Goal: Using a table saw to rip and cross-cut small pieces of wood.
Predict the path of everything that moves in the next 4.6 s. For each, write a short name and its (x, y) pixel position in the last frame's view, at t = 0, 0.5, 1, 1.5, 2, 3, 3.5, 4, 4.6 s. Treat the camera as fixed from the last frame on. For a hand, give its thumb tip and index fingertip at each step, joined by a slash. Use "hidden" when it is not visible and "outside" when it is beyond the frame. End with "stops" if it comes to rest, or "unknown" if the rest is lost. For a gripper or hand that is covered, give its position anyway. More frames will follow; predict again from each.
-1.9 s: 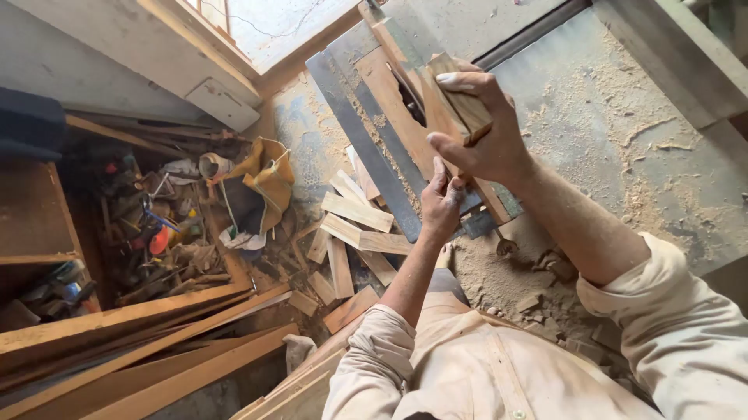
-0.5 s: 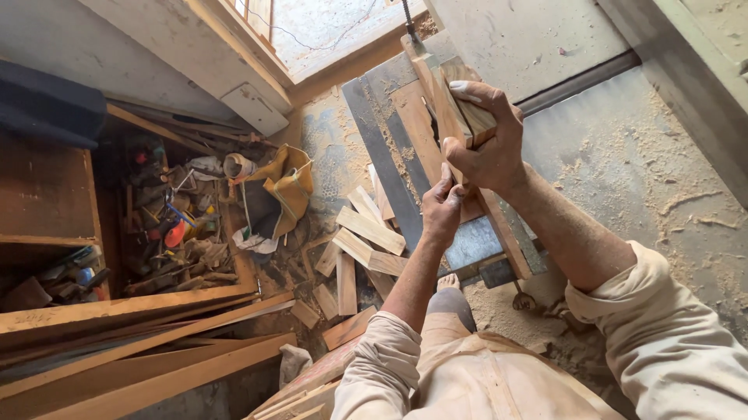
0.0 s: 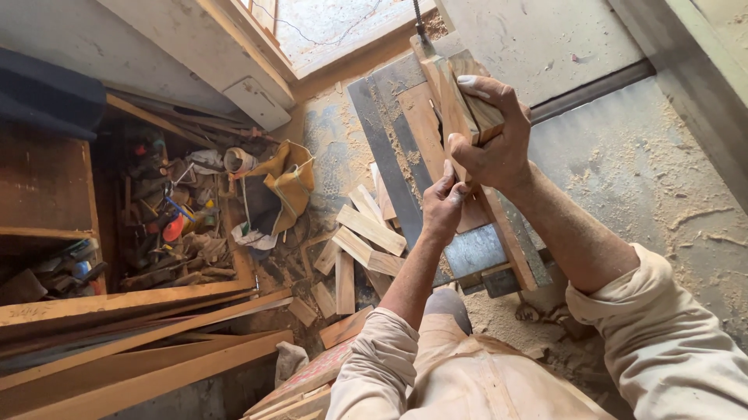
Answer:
short wooden board: (470, 117) (468, 108) (455, 81) (421, 16) (522, 183) (498, 140) (490, 131) (474, 124) (473, 113)
left hand: (467, 181)/(454, 161) (465, 172)/(447, 153) (457, 151)/(444, 132) (427, 82)/(415, 66) (483, 162)/(445, 104) (490, 199)/(471, 175) (487, 195)/(468, 172) (474, 186)/(463, 164) (471, 180)/(458, 156)
right hand: (461, 132)/(471, 82) (458, 121)/(468, 69) (446, 90)/(456, 37) (408, 14)/outside (589, 109)/(565, 88) (493, 159)/(505, 111) (490, 157)/(500, 107) (473, 145)/(483, 94) (471, 137)/(482, 87)

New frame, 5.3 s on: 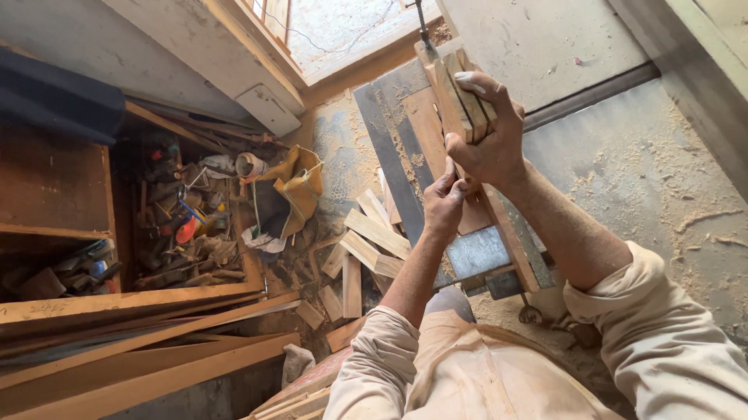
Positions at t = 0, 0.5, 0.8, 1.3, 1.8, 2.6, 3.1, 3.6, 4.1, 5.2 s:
short wooden board: (465, 105) (461, 95) (460, 68) (462, 1) (357, 205) (353, 293) (381, 302) (419, 316) (419, 316) hidden
long wooden board: hidden hidden hidden hidden outside outside outside (246, 389) (434, 386) (510, 111)
left hand: (467, 179)/(453, 156) (465, 169)/(451, 146) (462, 143)/(450, 124) (450, 85)/(423, 56) (400, 243)/(372, 216) outside outside (354, 336)/(335, 323) (501, 301)/(453, 272) (487, 198)/(469, 176)
right hand: (457, 132)/(466, 79) (454, 118)/(464, 64) (451, 85)/(461, 26) (444, 24)/outside unknown

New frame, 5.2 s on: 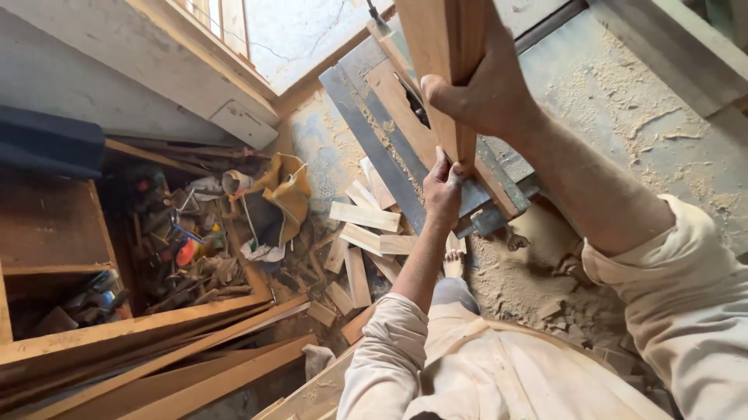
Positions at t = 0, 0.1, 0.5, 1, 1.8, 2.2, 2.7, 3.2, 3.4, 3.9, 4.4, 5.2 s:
long wooden board: (448, 52) (444, 52) (441, 54) (436, 54) (426, 31) outside outside (406, 116) (425, 150) (454, 111) (460, 90) (417, 59)
left hand: (461, 161)/(441, 145) (458, 160)/(440, 145) (455, 159)/(437, 142) (450, 153)/(432, 138) (444, 144)/(430, 129) (440, 127)/(429, 112) (402, 63)/(380, 52) (425, 113)/(387, 79) (488, 139)/(507, 140) (447, 191)/(443, 177) (471, 180)/(450, 162) (449, 164)/(436, 150)
right hand: (428, 79)/(446, 18) (428, 79)/(442, 18) (426, 78)/(432, 23) (418, 73)/(426, 22) (412, 59)/outside (413, 25)/outside outside (611, 61)/(570, 8) (545, 181)/(515, 115) (453, 148)/(462, 105) (449, 135)/(460, 98) (413, 79)/(422, 5)

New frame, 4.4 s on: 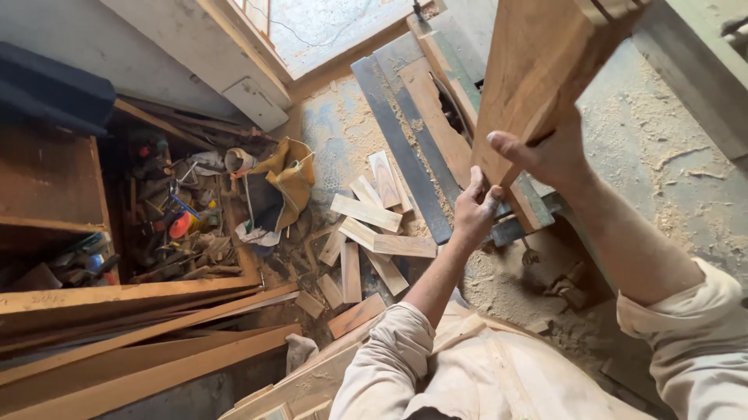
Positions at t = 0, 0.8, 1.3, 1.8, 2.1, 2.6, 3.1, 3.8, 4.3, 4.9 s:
long wooden board: (535, 82) (482, 47) (469, 40) (468, 63) (468, 61) (472, 46) outside (434, 53) (472, 291) (379, 217)
left hand: (501, 185)/(478, 164) (478, 165)/(464, 150) (468, 161)/(458, 143) (470, 156)/(460, 141) (470, 153)/(458, 139) (468, 148)/(454, 135) (446, 71)/(435, 59) (458, 174)/(410, 131) (443, 293)/(444, 299) outside
right hand: (495, 133)/(511, 96) (478, 65)/outside (468, 48)/outside (473, 41)/(494, 35) (466, 38)/(490, 28) (473, 24)/(501, 4) outside (421, 23)/(423, 8) (470, 303)/(458, 285) (397, 282)/(391, 263)

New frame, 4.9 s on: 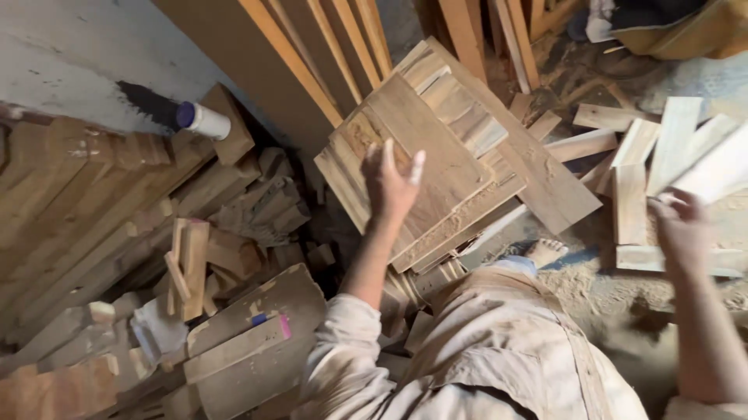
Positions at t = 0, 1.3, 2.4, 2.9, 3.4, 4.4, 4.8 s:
short wooden board: (428, 140) (499, 152) outside outside outside outside outside
left hand: (422, 155)/(391, 139) (439, 185)/(431, 165) outside outside outside outside outside
right hand: (646, 205)/(668, 192) (573, 187)/(537, 178) outside outside outside outside outside

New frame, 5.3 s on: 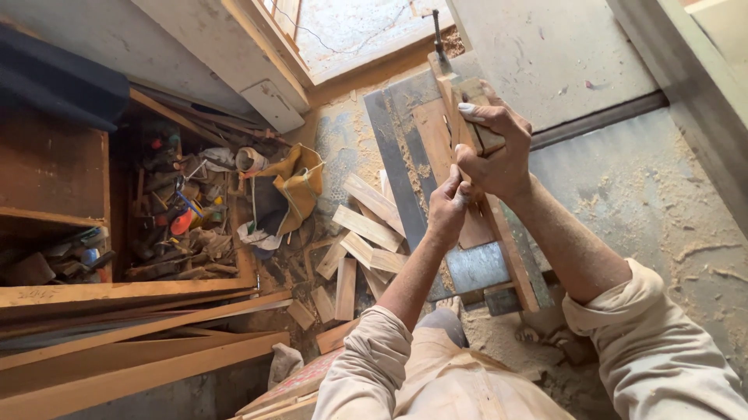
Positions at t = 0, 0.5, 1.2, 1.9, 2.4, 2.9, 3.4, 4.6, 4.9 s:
short wooden board: (477, 128) (460, 97) (445, 110) (506, 188) (497, 160) (485, 157) (477, 149) (463, 121) (460, 99)
left hand: (469, 181)/(465, 163) (456, 151)/(454, 139) (447, 134)/(382, 71) (480, 250)/(468, 225) (489, 215)/(475, 192) (481, 209)/(473, 186) (473, 203)/(470, 184) (464, 178)/(453, 158) (459, 159)/(451, 144)
right hand: (466, 143)/(468, 110) (450, 108)/(452, 75) (444, 165)/(438, 100) (500, 212)/(522, 148) (486, 175)/(495, 141) (479, 171)/(485, 135) (471, 163)/(478, 129) (456, 132)/(464, 97) (450, 106)/(457, 72)

